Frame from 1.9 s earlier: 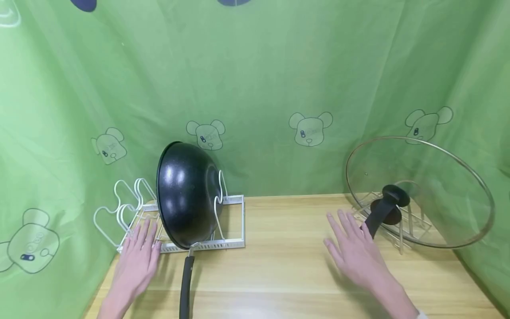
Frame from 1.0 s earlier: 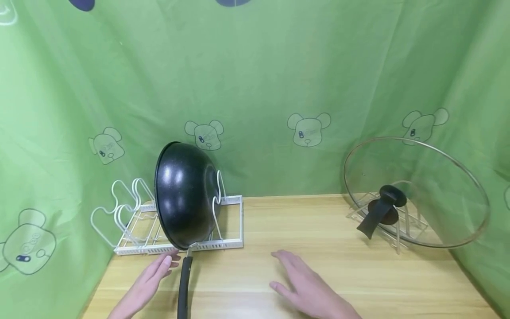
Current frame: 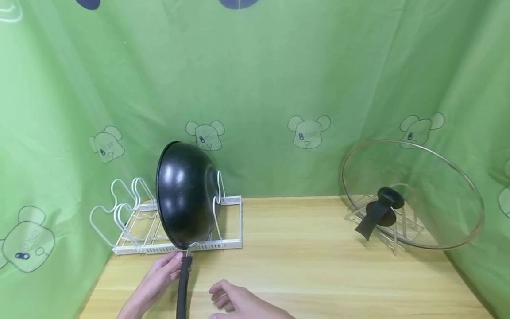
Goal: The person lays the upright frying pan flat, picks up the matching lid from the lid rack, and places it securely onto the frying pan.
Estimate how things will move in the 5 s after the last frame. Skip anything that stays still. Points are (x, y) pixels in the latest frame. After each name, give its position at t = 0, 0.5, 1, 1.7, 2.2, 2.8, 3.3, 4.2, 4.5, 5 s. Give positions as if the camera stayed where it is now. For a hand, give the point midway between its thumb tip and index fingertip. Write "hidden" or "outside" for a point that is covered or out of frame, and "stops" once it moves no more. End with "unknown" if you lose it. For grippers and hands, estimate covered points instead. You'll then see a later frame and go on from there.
black frying pan: (187, 195) (187, 195) (187, 195) (187, 195) (187, 194) (188, 194) (188, 194) (184, 191) (179, 185) (170, 170)
right hand: (225, 302) (207, 306) (195, 306) (188, 308) (185, 308) (184, 305) (186, 307) (185, 307) (184, 306) (187, 299)

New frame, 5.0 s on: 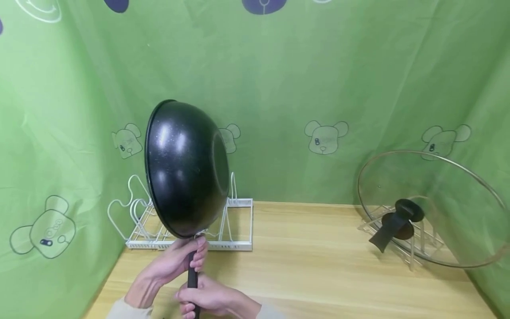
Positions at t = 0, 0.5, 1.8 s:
black frying pan: (186, 169) (192, 164) (239, 172)
left hand: (212, 245) (224, 247) (270, 261)
right hand: (196, 298) (210, 296) (256, 306)

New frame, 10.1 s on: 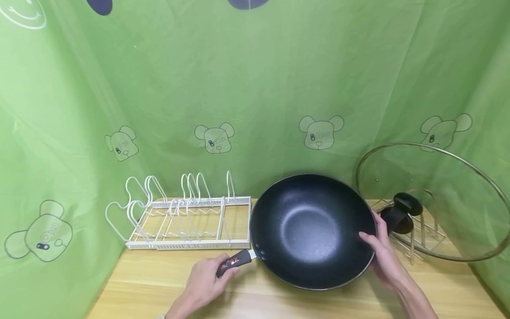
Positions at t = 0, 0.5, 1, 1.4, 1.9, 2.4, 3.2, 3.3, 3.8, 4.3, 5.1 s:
black frying pan: (312, 232) (310, 236) (310, 241) (309, 241) stops
left hand: (248, 265) (242, 262) (242, 261) (243, 256) (242, 254) (242, 251) (241, 249) (241, 249) (240, 250) (239, 249) (297, 242)
right hand: (376, 219) (373, 214) (373, 216) (370, 219) (367, 220) (365, 220) (364, 223) (364, 223) (364, 223) (372, 228) (414, 234)

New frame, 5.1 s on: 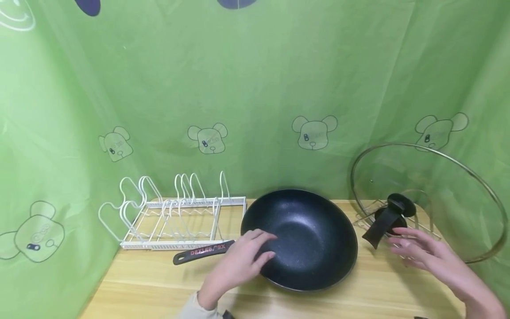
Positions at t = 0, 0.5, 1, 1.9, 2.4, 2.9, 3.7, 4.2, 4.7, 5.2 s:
left hand: (288, 243) (323, 227) (348, 208) (371, 206) (377, 208) (382, 212) stops
right hand: (407, 235) (402, 232) (399, 228) (388, 224) (385, 223) (386, 222) (384, 221) (385, 220) (384, 221) (386, 216)

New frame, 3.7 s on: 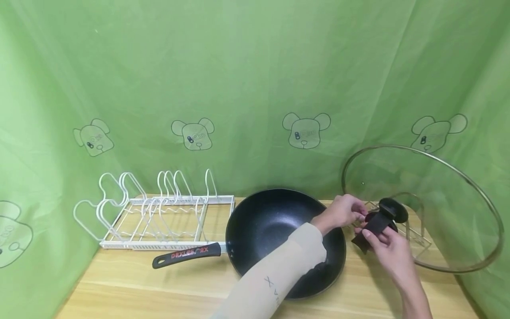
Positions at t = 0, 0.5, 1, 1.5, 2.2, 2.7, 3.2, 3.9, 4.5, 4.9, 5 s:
glass lid with black handle: (420, 208) (422, 209) (421, 208) (421, 201) (449, 192) (455, 183) (456, 181) (452, 182) (444, 181) (434, 180) (431, 180)
left hand: (375, 214) (375, 215) (375, 215) (376, 215) (377, 215) (376, 216) (375, 216) (366, 213) (344, 215) (328, 218) (323, 219)
right hand: (375, 226) (376, 225) (375, 226) (377, 221) (400, 214) (411, 213) (416, 215) (432, 221) (438, 225) (436, 228) (434, 228)

